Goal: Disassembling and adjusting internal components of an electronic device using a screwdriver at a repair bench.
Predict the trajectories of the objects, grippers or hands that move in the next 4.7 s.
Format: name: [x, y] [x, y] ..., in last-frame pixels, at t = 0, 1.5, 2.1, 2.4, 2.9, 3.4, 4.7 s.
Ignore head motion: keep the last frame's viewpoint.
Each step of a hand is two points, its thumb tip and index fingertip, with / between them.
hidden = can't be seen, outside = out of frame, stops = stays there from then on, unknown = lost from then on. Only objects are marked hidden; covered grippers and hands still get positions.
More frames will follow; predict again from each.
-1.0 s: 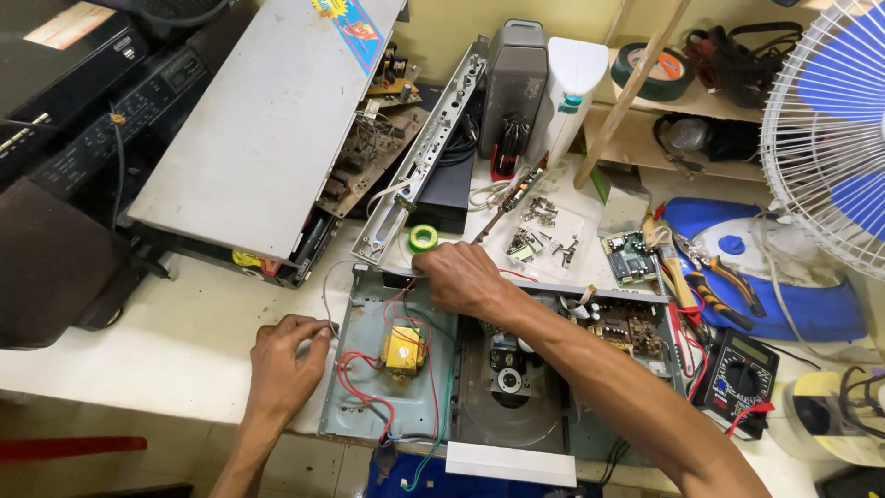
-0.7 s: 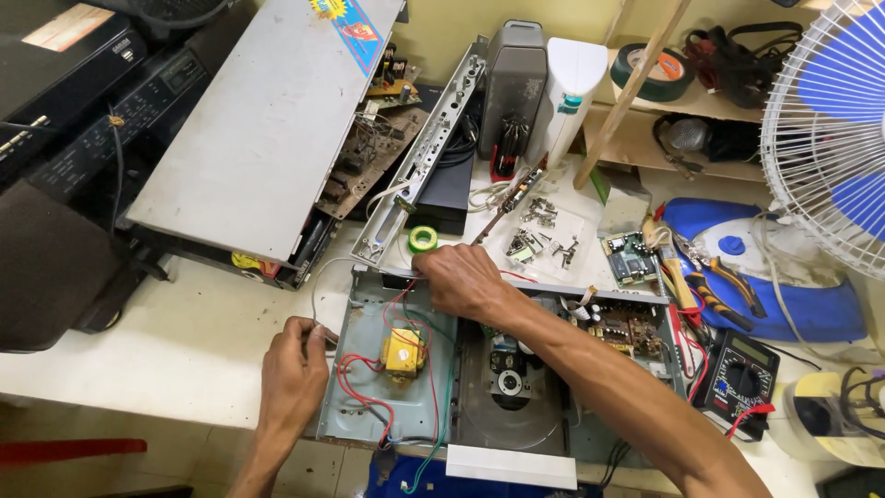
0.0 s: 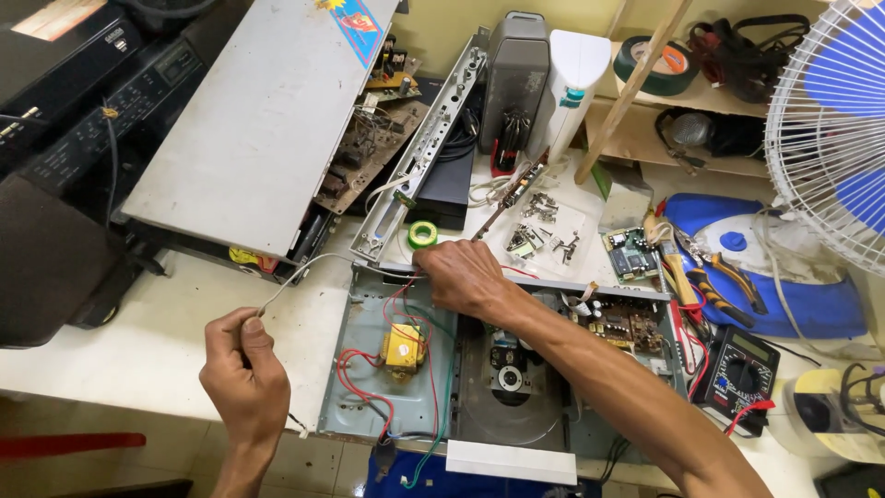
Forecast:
thin grey wire: [329, 255] [402, 252] [426, 244] [433, 241] [438, 236] stops
left hand: [251, 323]/[254, 314] [408, 314]/[381, 256] [501, 334]/[500, 275] [515, 346]/[521, 289] [521, 324]/[524, 306] [516, 320]/[519, 306] [509, 322]/[514, 303]
right hand: [450, 277]/[430, 271] [503, 288]/[497, 262] [528, 274]/[528, 265] [527, 286]/[529, 278] [533, 292]/[531, 287] [605, 260]/[598, 257] [652, 271]/[656, 251]

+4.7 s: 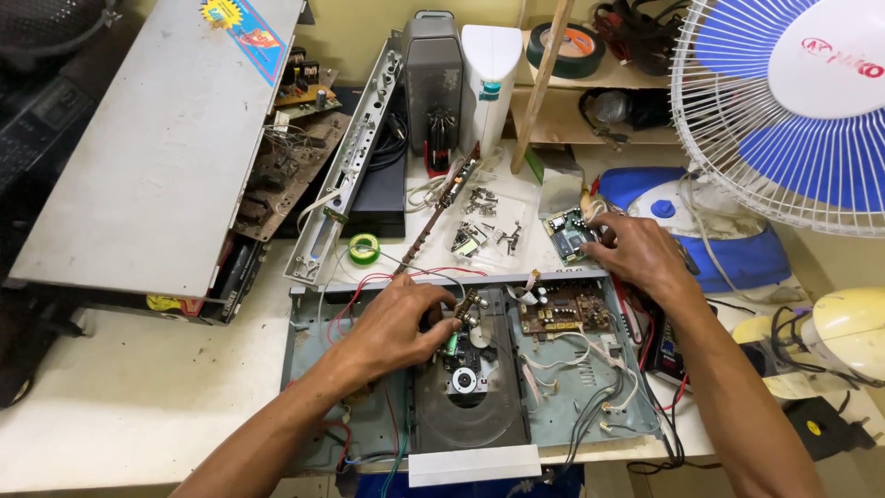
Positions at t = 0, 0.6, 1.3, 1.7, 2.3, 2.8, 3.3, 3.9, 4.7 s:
small green circuit board: [571, 234] [571, 234] [571, 234] [574, 238] [573, 235] [574, 227] [582, 211] [554, 277] [546, 297]
left hand: [452, 326]/[456, 306] [453, 326]/[460, 300] [452, 325]/[457, 302] [453, 327]/[458, 301] [454, 325]/[459, 300] [458, 327]/[464, 291] [517, 355]/[520, 336] [527, 326]/[516, 231] [528, 342]/[523, 258]
right hand: [590, 252]/[592, 231] [624, 248]/[614, 221] [604, 256]/[594, 225] [591, 271]/[572, 219] [585, 266]/[575, 232] [581, 258]/[574, 230] [580, 245]/[585, 221] [561, 308]/[566, 272] [547, 344]/[575, 290]

